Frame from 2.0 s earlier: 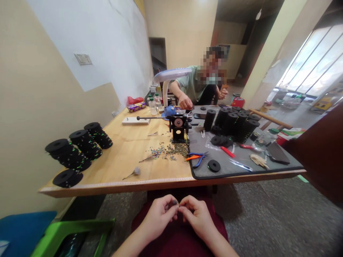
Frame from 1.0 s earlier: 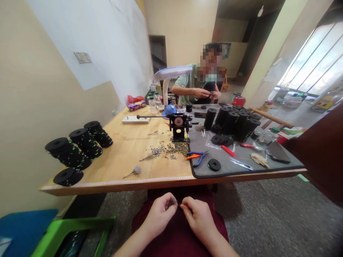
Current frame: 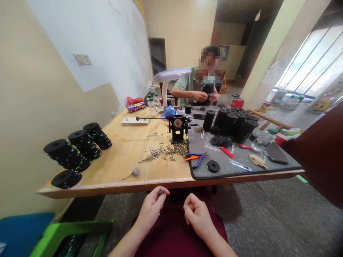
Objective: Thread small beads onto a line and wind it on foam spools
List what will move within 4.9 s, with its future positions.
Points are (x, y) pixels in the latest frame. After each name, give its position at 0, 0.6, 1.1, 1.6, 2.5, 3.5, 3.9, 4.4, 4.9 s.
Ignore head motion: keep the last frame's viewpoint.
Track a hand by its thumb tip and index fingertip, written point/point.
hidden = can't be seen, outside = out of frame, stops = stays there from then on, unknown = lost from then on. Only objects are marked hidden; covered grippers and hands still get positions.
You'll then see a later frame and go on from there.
small dark bundle of bead threaders: (161, 193) (169, 202) (167, 202) (158, 179) (159, 167) stops
round grey bundle of bead threaders: (136, 172) (136, 172) (136, 172) (136, 172) (144, 183) (176, 203) (171, 203) (168, 202) (170, 206)
left hand: (168, 194)/(169, 195) (180, 204)/(176, 209) (176, 207)/(175, 212) (159, 181)/(162, 179) (148, 189)/(148, 184) (180, 209)/(179, 207) (180, 206)/(176, 208) (179, 202)/(174, 207) (177, 206)/(175, 208)
right hand: (185, 206)/(187, 210) (182, 205)/(185, 210) (180, 211)/(179, 215) (180, 203)/(185, 208) (182, 198)/(185, 205) (181, 199)/(184, 204) (180, 201)/(183, 206) (181, 204)/(182, 211) unknown

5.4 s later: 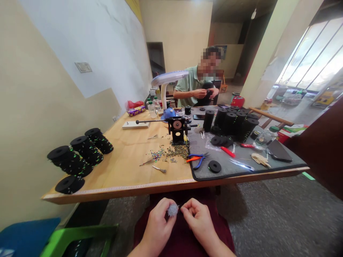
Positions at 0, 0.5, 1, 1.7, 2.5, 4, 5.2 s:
round grey bundle of bead threaders: (173, 211) (173, 210) (174, 213) (177, 214) (176, 208) (163, 198) (137, 176)
left hand: (176, 211)/(178, 211) (175, 211)/(178, 211) (175, 213)/(178, 213) (178, 215)/(182, 216) (182, 210)/(181, 216) (180, 199)/(175, 204) (190, 204)/(190, 203)
right hand: (182, 207)/(183, 214) (182, 207)/(184, 214) (181, 207)/(183, 212) (185, 205)/(187, 206) (185, 199)/(188, 205) (184, 213)/(175, 209) (187, 203)/(189, 210)

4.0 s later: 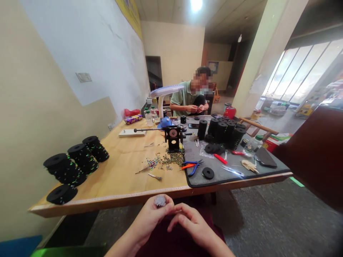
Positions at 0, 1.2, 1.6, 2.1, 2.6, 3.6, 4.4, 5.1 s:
round grey bundle of bead threaders: (160, 201) (135, 180) stops
silver thread snips: (234, 171) (234, 171) (234, 171) (234, 171) (230, 171) (187, 212) (226, 176) (231, 173)
left hand: (175, 203)/(170, 208) (184, 207)/(184, 208) (185, 209)/(183, 212) (184, 210)/(183, 213) (181, 207)/(178, 211) (190, 223)/(183, 229) (191, 221)/(185, 228) (180, 207)/(179, 215)
right hand: (178, 217)/(170, 214) (181, 207)/(183, 214) (182, 211)/(185, 214) (180, 215)/(181, 218) (238, 177)/(233, 175) (190, 217)/(189, 216) (226, 176)/(225, 179) (191, 197)/(183, 203)

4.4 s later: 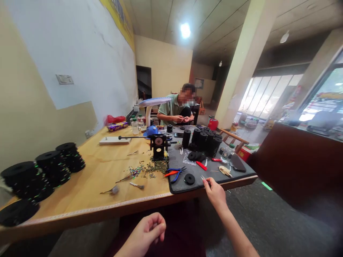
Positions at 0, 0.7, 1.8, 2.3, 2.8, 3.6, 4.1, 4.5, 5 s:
thin fishing line with beads: hidden hidden hidden hidden hidden (145, 197) (146, 197) (146, 197) (156, 198)
left hand: (170, 222)/(164, 230) (160, 209)/(159, 217) (127, 220)/(133, 210) (125, 223)/(135, 204) (129, 221)/(135, 201) (133, 215)/(136, 200) (132, 215)/(135, 200) (133, 215)/(135, 201) (152, 202)/(154, 195)
right hand: (205, 180)/(205, 183) (171, 199)/(164, 207) (136, 198)/(136, 200) (135, 199)/(136, 201) (137, 197)/(137, 200) (160, 194)/(157, 197) (163, 193)/(161, 195) (162, 193)/(159, 195) (159, 196)/(159, 199)

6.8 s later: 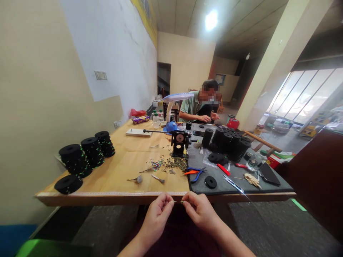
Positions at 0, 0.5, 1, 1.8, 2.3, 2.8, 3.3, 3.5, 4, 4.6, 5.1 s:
thin fishing line with beads: (178, 202) (177, 205) (181, 210) (183, 211) (180, 211) (181, 209) (179, 211) (180, 210) (181, 208) (180, 210) (180, 212)
left hand: (175, 199)/(172, 207) (177, 211)/(178, 199) (177, 209)/(176, 216) (178, 207)/(175, 215) stops
right hand: (184, 203)/(183, 208) (182, 205)/(182, 211) (191, 209)/(186, 215) (194, 209)/(191, 212) (185, 212)/(184, 215) (189, 208)/(190, 213) (183, 212)/(182, 213) (185, 211)/(186, 215) (187, 211)/(184, 208) (188, 209)/(185, 214) (186, 212)/(182, 213)

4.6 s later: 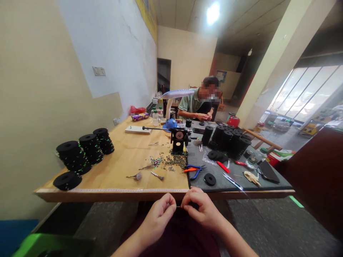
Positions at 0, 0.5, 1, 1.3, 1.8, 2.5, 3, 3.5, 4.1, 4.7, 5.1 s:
black foam spool: (210, 180) (210, 180) (210, 180) (210, 180) (210, 180) (210, 180) (210, 180) (210, 180) (211, 180) (208, 179) (202, 189)
thin fishing line with beads: (179, 207) (178, 209) (178, 208) (179, 207) (179, 208) (178, 212) (181, 210) (180, 210) (170, 212) (167, 213) hidden
left hand: (178, 203)/(173, 211) (178, 203)/(174, 211) (176, 204)/(173, 211) (177, 204)/(173, 211) (179, 206)/(175, 213) (177, 209)/(174, 214) (180, 211)/(177, 214) (180, 208)/(176, 214) (170, 205)/(165, 212) (161, 204)/(163, 213) (160, 222)/(164, 222)
right hand: (187, 206)/(184, 210) (185, 208)/(181, 209) (185, 207)/(185, 212) (186, 206)/(186, 210) (184, 211)/(182, 210) (184, 211)/(184, 215) (185, 209)/(184, 215) (185, 208)/(184, 214) (211, 180)/(211, 175) (209, 178)/(212, 177) (203, 186)/(203, 184)

